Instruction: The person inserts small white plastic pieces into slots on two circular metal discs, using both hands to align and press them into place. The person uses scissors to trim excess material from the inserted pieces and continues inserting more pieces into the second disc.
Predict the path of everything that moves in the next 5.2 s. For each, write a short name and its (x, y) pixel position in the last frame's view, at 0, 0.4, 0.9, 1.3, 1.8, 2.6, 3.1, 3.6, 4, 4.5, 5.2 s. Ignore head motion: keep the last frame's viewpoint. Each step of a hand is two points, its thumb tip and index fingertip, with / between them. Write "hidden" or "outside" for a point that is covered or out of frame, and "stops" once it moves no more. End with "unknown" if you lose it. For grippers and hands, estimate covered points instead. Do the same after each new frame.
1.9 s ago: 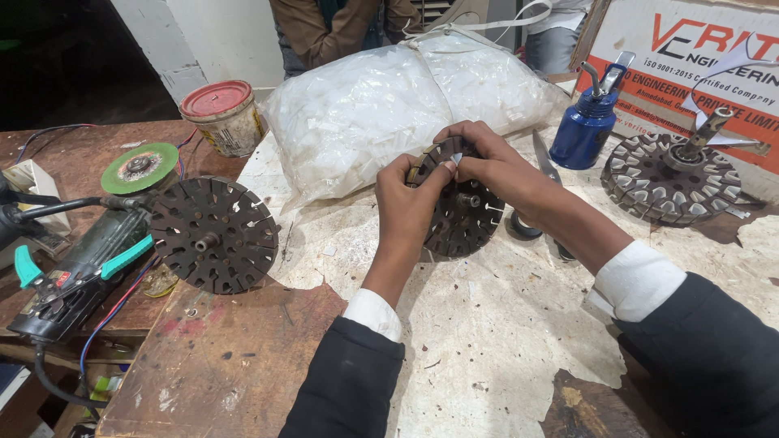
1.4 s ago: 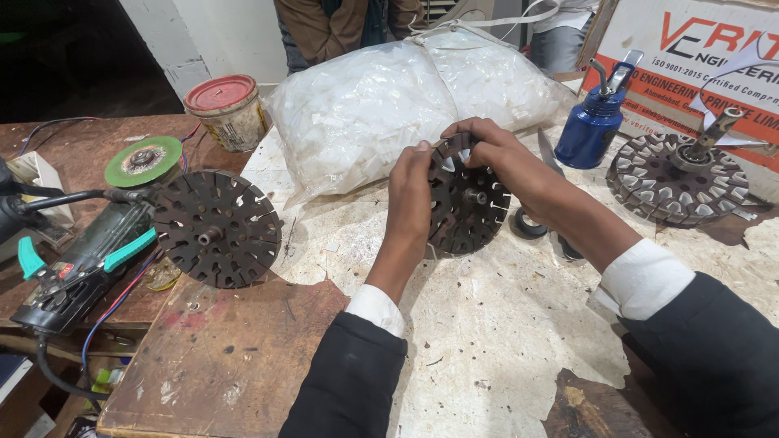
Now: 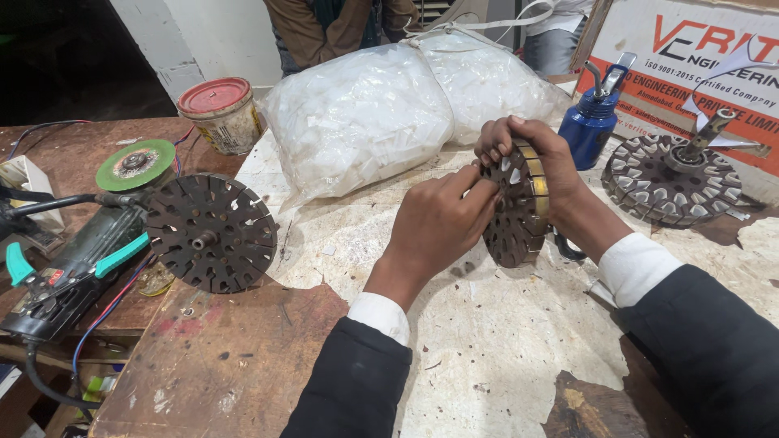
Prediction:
slotted dark metal disc with shaft: (516, 203) (517, 204) (485, 203) (464, 199) (464, 201) (461, 200) (464, 200) (489, 207) (514, 216) (493, 215) (492, 211)
small white plastic piece: (515, 176) (517, 179) (481, 172) (456, 166) (455, 170) (451, 170) (456, 170) (487, 184) (520, 199) (497, 233) (497, 230)
left hand: (494, 200)/(487, 191) (498, 199)/(489, 190) (469, 174)/(467, 171) (434, 166)/(445, 163) (438, 168)/(444, 160) (434, 166)/(445, 166) (435, 166)/(447, 163) (416, 159)/(416, 165) (401, 145)/(426, 175) (356, 150)/(383, 174) (361, 146)/(388, 167)
right hand: (508, 112)/(508, 149) (507, 117)/(511, 153) (491, 136)/(463, 144) (458, 165)/(441, 138) (454, 165)/(443, 141) (449, 166)/(439, 140) (454, 168)/(438, 141) (491, 114)/(465, 147) (507, 124)/(521, 164) (502, 163)/(520, 197) (502, 154)/(516, 190)

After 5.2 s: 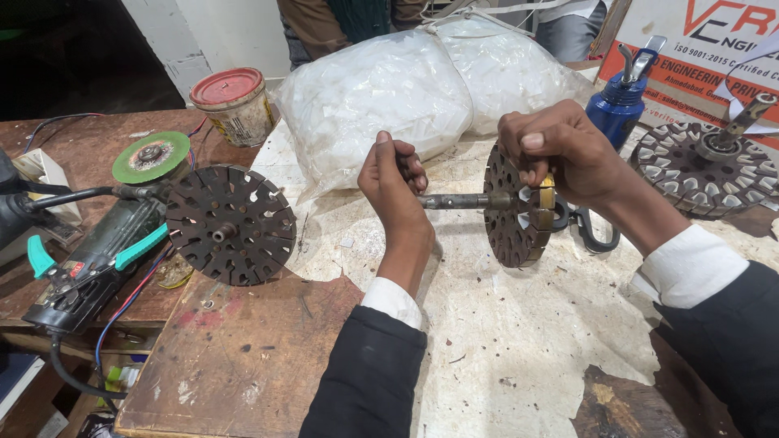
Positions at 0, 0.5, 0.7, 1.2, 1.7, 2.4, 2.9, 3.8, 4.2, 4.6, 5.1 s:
slotted dark metal disc with shaft: (519, 202) (527, 189) (513, 193) (470, 192) (461, 199) stops
small white plastic piece: (523, 221) (508, 190) (503, 179) (491, 155) (480, 160) stops
left hand: (381, 135)/(408, 158) (452, 146)/(460, 144) (448, 149)/(458, 164) (406, 170)/(404, 173) (334, 163)/(313, 173) (321, 163)/(303, 137) (333, 161)/(327, 155) (330, 160)/(323, 168) (332, 162)/(312, 161) (312, 136)/(303, 150) (274, 160)/(289, 167)
right hand: (531, 142)/(544, 179) (537, 85)/(550, 118) (527, 100)/(521, 120) (495, 111)/(463, 149) (483, 124)/(453, 152) stops

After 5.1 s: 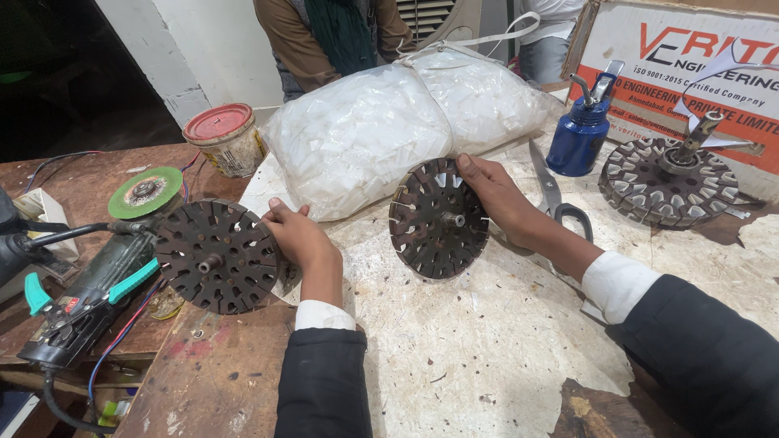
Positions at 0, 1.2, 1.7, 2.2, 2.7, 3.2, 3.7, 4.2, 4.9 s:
small white plastic piece: hidden hidden (425, 151) (437, 138) (438, 140) (436, 148) (441, 165) (435, 159) (430, 166)
left hand: (261, 189)/(276, 194) (419, 152)/(435, 147) (410, 142)/(415, 171) (426, 150)/(432, 150) (429, 147)/(431, 131) (426, 148)/(426, 140) (430, 159)/(434, 155) (426, 158)/(424, 158) (407, 167)/(420, 162)
right hand: (455, 148)/(428, 172) (428, 173)/(417, 157) (446, 170)/(442, 156) (443, 155)/(445, 133) (445, 151)/(442, 143) (446, 154)/(440, 134) (451, 160)/(451, 160) (444, 177)/(429, 139) (448, 177)/(441, 161)

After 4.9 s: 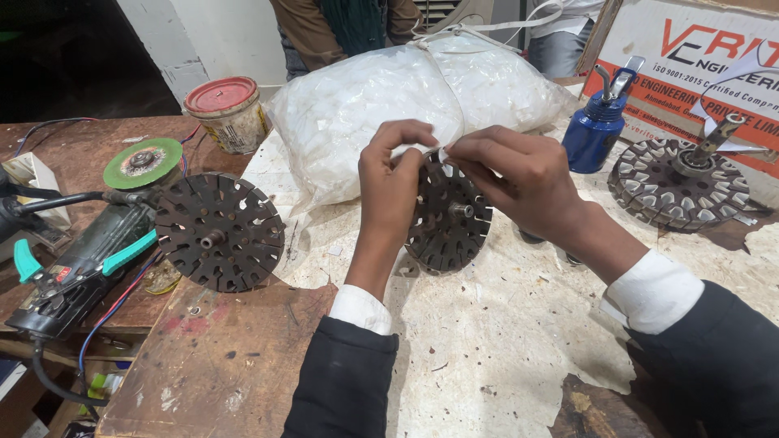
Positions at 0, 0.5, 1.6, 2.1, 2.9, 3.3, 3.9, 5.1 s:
slotted dark metal disc with shaft: (448, 212) (447, 211) (465, 203) (476, 207) stops
small white plastic piece: (441, 153) (438, 182) hidden (475, 172) (465, 174) stops
left hand: (417, 153)/(430, 148) (407, 146)/(411, 185) (435, 154)/(455, 174) (487, 187)/(466, 175) (479, 179)/(463, 173) (478, 182)/(466, 175) (478, 182)/(463, 176) (444, 150)/(459, 176)
right hand: (459, 166)/(454, 149) (448, 186)/(444, 179) (469, 166)/(468, 158) (474, 195)/(478, 134) (461, 211)/(456, 154) (462, 212)/(461, 159) (463, 211)/(464, 161) (457, 215)/(463, 164)

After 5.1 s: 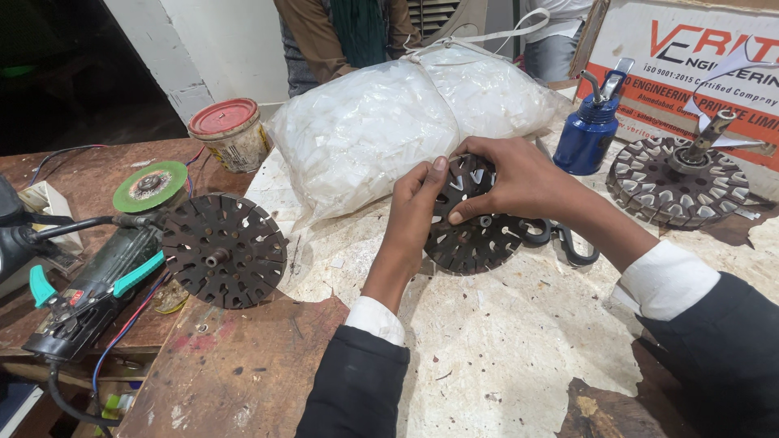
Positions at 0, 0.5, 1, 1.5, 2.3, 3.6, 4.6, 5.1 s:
left hand: (440, 158)/(457, 182) (438, 157)/(461, 183) (466, 185)/(458, 185) (465, 184)/(462, 189) (393, 153)/(406, 171) (367, 199)/(353, 185) (347, 200)/(340, 197) (334, 201)/(311, 191)

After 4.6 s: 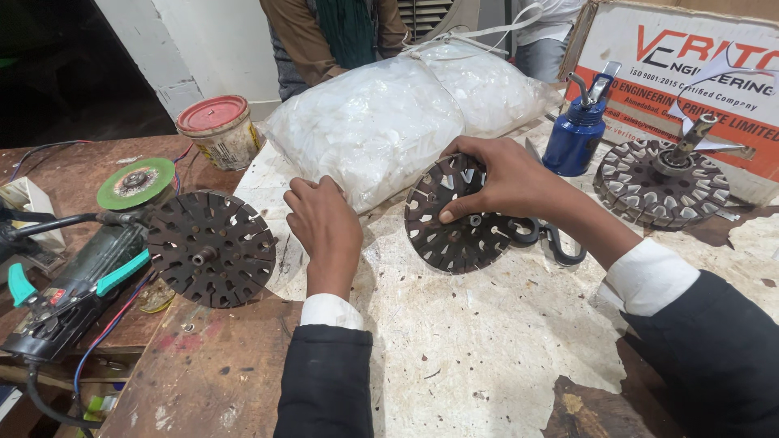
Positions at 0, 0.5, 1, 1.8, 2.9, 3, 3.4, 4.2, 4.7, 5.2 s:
small white plastic piece: (467, 175) (468, 175) (468, 175) (486, 171) hidden hidden hidden hidden hidden hidden
small white plastic piece: (447, 181) (447, 181) (447, 181) (468, 173) hidden hidden hidden hidden hidden hidden
small white plastic piece: hidden hidden hidden (447, 152) (437, 155) (436, 160) (444, 153) (430, 158) (437, 166) (441, 162)
left hand: (338, 198)/(331, 195) (325, 198)/(302, 188) (340, 147)/(340, 146) (438, 156)/(439, 149) (432, 159)/(432, 152) (434, 161)/(431, 154) (433, 154)/(433, 148) (424, 154)/(420, 157) (426, 154)/(425, 159) (430, 157)/(440, 155)
right hand: (448, 220)/(445, 168) (449, 219)/(445, 167) (449, 220)/(445, 167) (460, 147)/(454, 137) (454, 155)/(445, 141) (454, 157)/(445, 141) (460, 151)/(448, 142) (448, 175)/(429, 135) (447, 186)/(436, 153) (451, 167)/(451, 157)

